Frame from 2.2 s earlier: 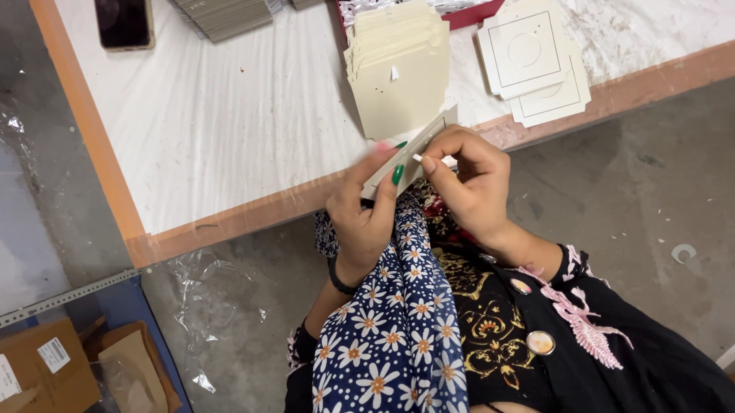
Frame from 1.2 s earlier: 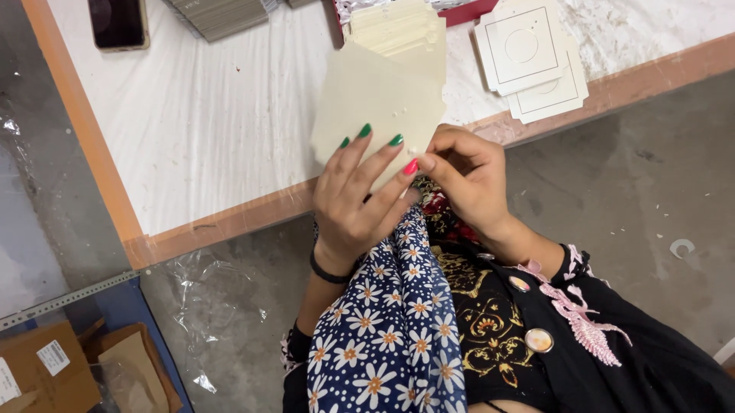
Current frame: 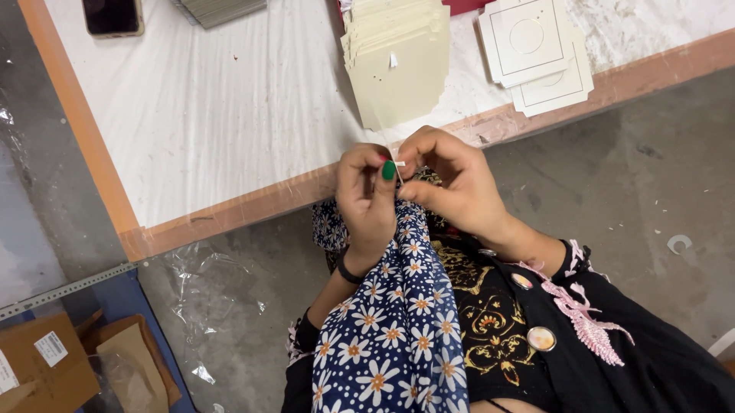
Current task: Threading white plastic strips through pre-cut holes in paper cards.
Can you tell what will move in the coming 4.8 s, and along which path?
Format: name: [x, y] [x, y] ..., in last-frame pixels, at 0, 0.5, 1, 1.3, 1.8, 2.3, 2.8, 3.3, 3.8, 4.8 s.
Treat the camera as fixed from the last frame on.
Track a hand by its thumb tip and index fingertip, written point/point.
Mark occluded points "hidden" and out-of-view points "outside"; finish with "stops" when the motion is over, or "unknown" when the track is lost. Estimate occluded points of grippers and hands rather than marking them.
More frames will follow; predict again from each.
cream paper card: [390, 161] [364, 132] [386, 150] [402, 84] stops
white plastic strip: [399, 164] [399, 172] [402, 151] [399, 119] [396, 67] stops
white plastic strip: hidden hidden hidden hidden hidden outside [442, 36] [452, 21] [428, 146] [405, 161]
left hand: [394, 168]/[388, 162] [389, 173]/[382, 170] [395, 167]/[390, 159] [397, 163]/[394, 150] [333, 175]/[331, 163] [333, 162]/[325, 148] [409, 138]/[400, 127] [368, 143]/[361, 132] [424, 171]/[426, 171] [398, 160]/[399, 150]
right hand: [403, 185]/[403, 164] [402, 184]/[405, 169] [411, 142]/[414, 134] [402, 49]/[412, 36] outside outside [451, 4]/[451, 21] [454, 6]/outside [436, 134]/[428, 135] [408, 172]/[405, 149]

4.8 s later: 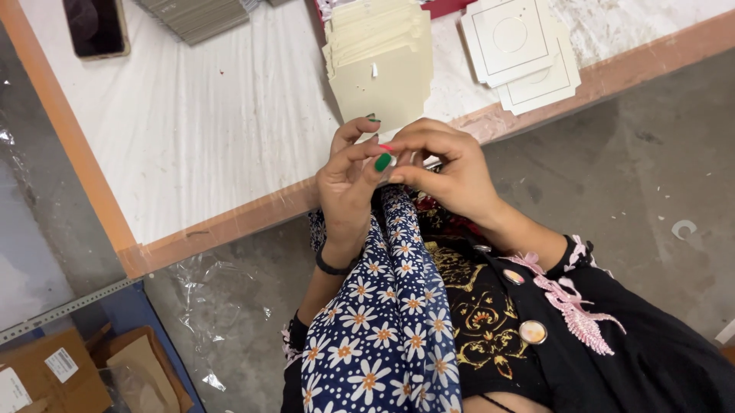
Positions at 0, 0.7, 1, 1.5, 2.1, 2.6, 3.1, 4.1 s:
cream paper card: [510, 36] [499, 36] [492, 36] [496, 61] [481, 112] [452, 150] [407, 166] [413, 139]
white plastic strip: [392, 161] [453, 81] [479, 47] outside [519, 6] [473, 25] [428, 167] [398, 166]
left hand: [384, 160]/[385, 150] [338, 146]/[338, 135] [345, 149]/[353, 140] [328, 177]/[335, 165] [344, 410]/[368, 404] [357, 266]/[342, 217] [375, 168]/[374, 155] [379, 170]/[378, 157]
right hand: [395, 172]/[391, 149] outside outside outside [525, 13]/[524, 21] [484, 44]/[483, 46] [445, 164]/[446, 158] [407, 170]/[406, 163]

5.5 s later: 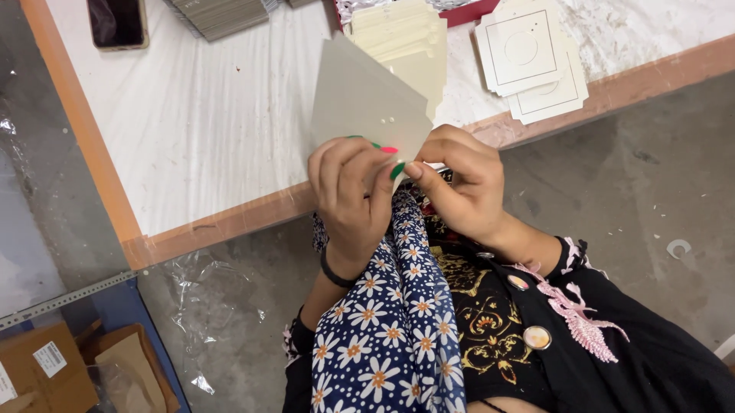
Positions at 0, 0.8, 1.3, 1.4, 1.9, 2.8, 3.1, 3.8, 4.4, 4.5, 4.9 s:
cream paper card: [367, 109] [402, 144] [370, 138] [371, 137] [412, 105] [396, 99] stops
white plastic strip: [404, 164] [403, 168] [402, 180] [403, 180] [398, 140] [391, 84] stops
white plastic strip: hidden hidden hidden hidden hidden hidden outside [408, 151] [397, 167] stops
left hand: [392, 161]/[382, 152] [390, 172]/[391, 162] [385, 179]/[379, 174] [386, 179]/[380, 174] [405, 182]/[403, 174] [345, 180]/[344, 172] [340, 171]/[336, 160] [406, 164]/[401, 155] [391, 167]/[394, 160] [389, 165]/[391, 158] [373, 170]/[380, 138]
right hand: [411, 165]/[411, 158] [412, 166]/[409, 165] [403, 190]/[406, 172] [404, 188]/[406, 172] [409, 99]/[418, 91] outside outside [408, 162]/[403, 157] [400, 177]/[398, 160] [401, 173]/[397, 160] [408, 171]/[402, 165]

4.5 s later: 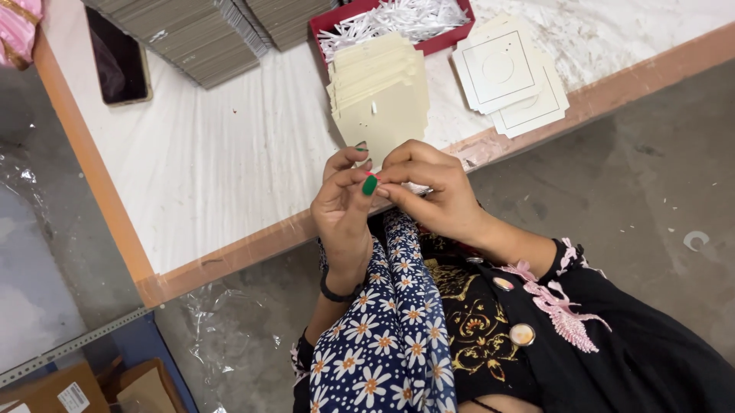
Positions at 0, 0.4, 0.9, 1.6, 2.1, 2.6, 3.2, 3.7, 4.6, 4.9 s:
cream paper card: [497, 67] [497, 67] [497, 67] [503, 66] [495, 72] [399, 163] [401, 146] [401, 148] [400, 140] [378, 133]
white plastic strip: [378, 184] [380, 184] [384, 182] hidden hidden [412, 140] [378, 185] [380, 184] [406, 174] [401, 175]
left hand: [372, 183]/[374, 176] [356, 190]/[360, 160] [381, 188]/[388, 172] [355, 190]/[342, 168] [351, 182]/[352, 171] [371, 176]/[364, 156] [372, 186]/[365, 172] [371, 186]/[366, 175] [385, 189]/[388, 183] [393, 196]/[399, 189]
right hand: [384, 190]/[379, 179] [390, 188]/[384, 183] [391, 188]/[382, 178] outside [534, 11]/[531, 5] [413, 142]/[417, 139] [390, 184]/[385, 179] [390, 188]/[387, 180] [409, 164]/[409, 164] [412, 165]/[410, 166]

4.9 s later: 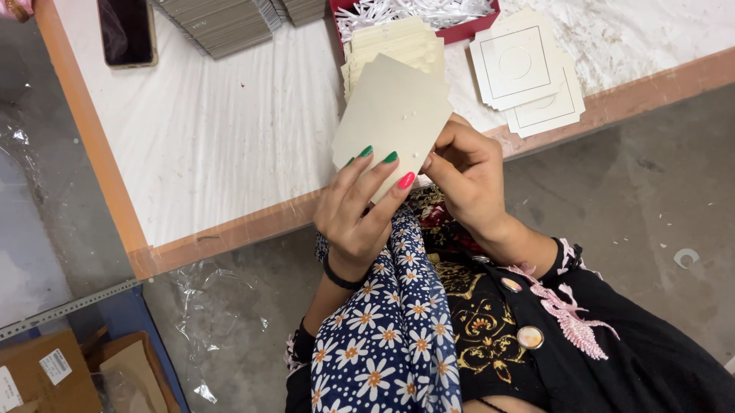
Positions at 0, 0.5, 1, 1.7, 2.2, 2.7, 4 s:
cream paper card: [388, 120] [374, 113] [341, 116] [380, 142] [381, 141] [387, 129] [377, 152]
white plastic strip: [409, 164] [400, 165] [390, 166] [391, 176] [388, 181] [390, 179] [404, 163]
left hand: [400, 185]/[407, 178] [399, 184]/[401, 175] [388, 164]/[370, 159] [362, 179]/[361, 170] [375, 181]/[378, 175] [365, 181]/[375, 159] [391, 175]/[389, 158]
right hand: [421, 155]/[419, 156] [419, 159]/[412, 159] [397, 170]/[397, 160] [400, 171]/[399, 168] [401, 179]/[399, 177] [393, 187]/[396, 175] [412, 157]/[418, 147]

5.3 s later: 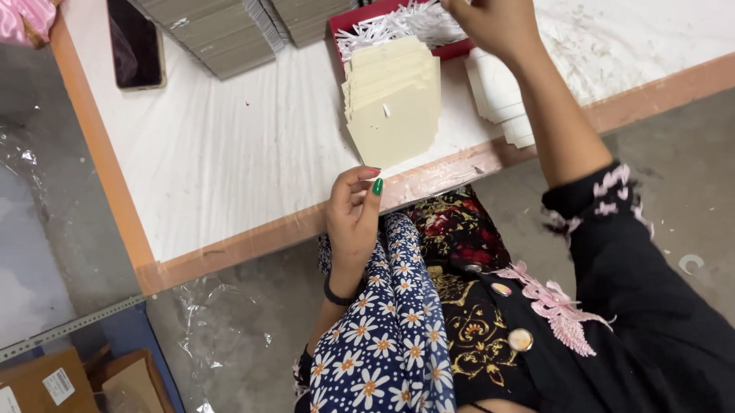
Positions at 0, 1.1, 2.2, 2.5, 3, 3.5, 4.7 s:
cream paper card: [494, 83] [494, 83] [497, 82] [496, 93] [442, 183] [439, 153] [438, 157]
white plastic strip: hidden [416, 185] hidden hidden [449, 137] [409, 182] [422, 165]
left hand: [377, 184]/[372, 171] [409, 195]/[408, 181] [362, 178]/[362, 162] [383, 183]/[386, 171] [414, 183]/[418, 165] [399, 187]/[400, 172] [395, 190]/[394, 177]

